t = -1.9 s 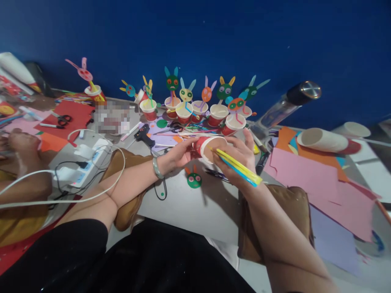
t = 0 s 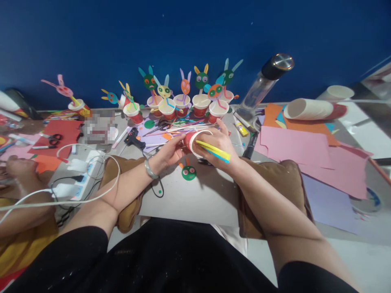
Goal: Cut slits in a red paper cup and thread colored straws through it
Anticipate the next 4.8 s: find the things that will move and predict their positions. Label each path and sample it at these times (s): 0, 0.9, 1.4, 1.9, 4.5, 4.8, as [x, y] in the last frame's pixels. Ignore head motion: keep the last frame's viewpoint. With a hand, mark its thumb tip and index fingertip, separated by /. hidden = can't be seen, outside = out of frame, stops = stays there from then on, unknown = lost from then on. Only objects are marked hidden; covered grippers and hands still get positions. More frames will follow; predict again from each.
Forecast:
red paper cup: [195, 142] [197, 135] [202, 136] [206, 136] [205, 144] [205, 142]
bunch of yellow and blue straws: [213, 151] [223, 149] [237, 141] hidden [225, 133] [224, 132]
left hand: [189, 133]/[191, 135] [191, 132]/[187, 130] [191, 137]/[191, 135] [190, 141]/[193, 132] [186, 144]/[190, 142] [187, 143]/[189, 141]
right hand: [193, 142]/[195, 147] [194, 140]/[194, 142] [200, 136]/[202, 132] unknown

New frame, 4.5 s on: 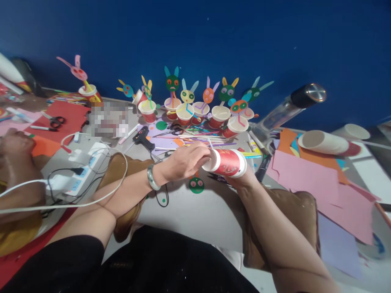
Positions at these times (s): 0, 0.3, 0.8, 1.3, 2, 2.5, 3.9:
red paper cup: [227, 162] [228, 161] [228, 159] [229, 160] [228, 163] [227, 159] [219, 154]
bunch of yellow and blue straws: [250, 155] [251, 154] [253, 156] [252, 156] [247, 156] [249, 155] [253, 147]
right hand: [216, 157]/[215, 153] [219, 153]/[217, 151] [223, 154]/[217, 149] [220, 157]/[215, 150] [213, 157]/[210, 150] [220, 151]/[212, 147] [226, 150]/[225, 150]

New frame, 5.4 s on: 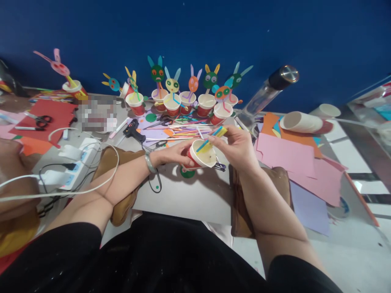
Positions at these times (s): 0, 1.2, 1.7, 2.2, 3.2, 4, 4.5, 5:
red paper cup: [200, 155] [192, 154] [191, 154] [192, 156] [196, 160] [196, 169] [196, 170] [199, 176]
bunch of yellow and blue straws: [212, 138] [205, 155] [203, 158] [204, 159] [206, 145] [206, 142] [203, 145] [202, 149]
left hand: [196, 166]/[209, 148] [185, 165]/[203, 146] [182, 166]/[205, 146] [184, 177]/[208, 146] [201, 154]/[208, 140] [207, 156]/[204, 158] [206, 159]/[206, 161] [203, 161]/[203, 167]
right hand: [204, 137]/[211, 137] [199, 153]/[207, 154] [195, 157]/[206, 158] [195, 156]/[203, 157] [198, 147]/[202, 142] [196, 144]/[202, 131] [197, 145]/[202, 146] [194, 153]/[200, 153]

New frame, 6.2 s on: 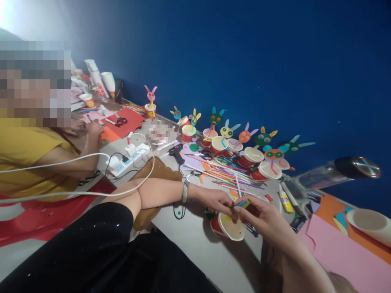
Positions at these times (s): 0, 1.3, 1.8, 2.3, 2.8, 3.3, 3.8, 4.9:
left hand: [235, 218]/[232, 222] [230, 220]/[223, 215] [227, 218]/[223, 217] [229, 219]/[223, 219] [231, 217]/[223, 218] [228, 214]/[220, 213] [227, 218]/[220, 215] [221, 216]/[215, 211]
right hand: [233, 203]/[234, 207] [230, 208]/[234, 213] [231, 209]/[235, 215] [233, 211]/[234, 215] [231, 211]/[233, 216] [231, 212]/[233, 216] [232, 214]/[235, 216] [230, 211]/[233, 212]

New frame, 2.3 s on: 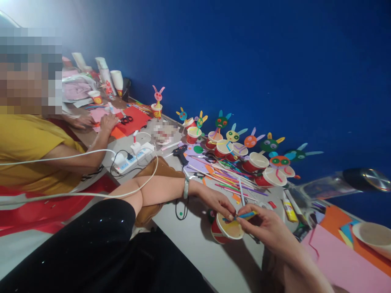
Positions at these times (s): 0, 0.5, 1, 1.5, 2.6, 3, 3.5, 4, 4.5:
left hand: [232, 224]/[226, 223] [234, 222]/[225, 222] [231, 219]/[223, 217] [230, 222]/[223, 220] [224, 220]/[218, 215] [224, 221]/[218, 214] [230, 222]/[219, 215] stops

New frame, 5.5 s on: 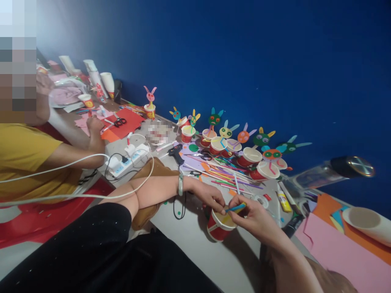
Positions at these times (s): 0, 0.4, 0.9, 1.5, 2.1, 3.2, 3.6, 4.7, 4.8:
red paper cup: [221, 224] [221, 226] [220, 224] [221, 223] [224, 215] [227, 213] [231, 207] [237, 204] [238, 203]
bunch of yellow and blue straws: [236, 208] [235, 211] [234, 209] [234, 208] [240, 200] [251, 203] [254, 201] [254, 204] [255, 206]
left hand: [222, 219]/[213, 212] [221, 213]/[213, 211] [218, 216]/[214, 212] [219, 222]/[211, 209] [224, 213]/[218, 205] [237, 201]/[227, 202] [226, 219]/[233, 197] [232, 217]/[248, 183] [234, 216]/[249, 182]
right hand: [228, 210]/[231, 212] [229, 211]/[231, 214] [228, 212]/[230, 213] [230, 211]/[232, 212] [230, 202]/[233, 198] [232, 198]/[236, 200] [235, 196]/[240, 199] [236, 198]/[246, 206] [236, 197]/[245, 206]

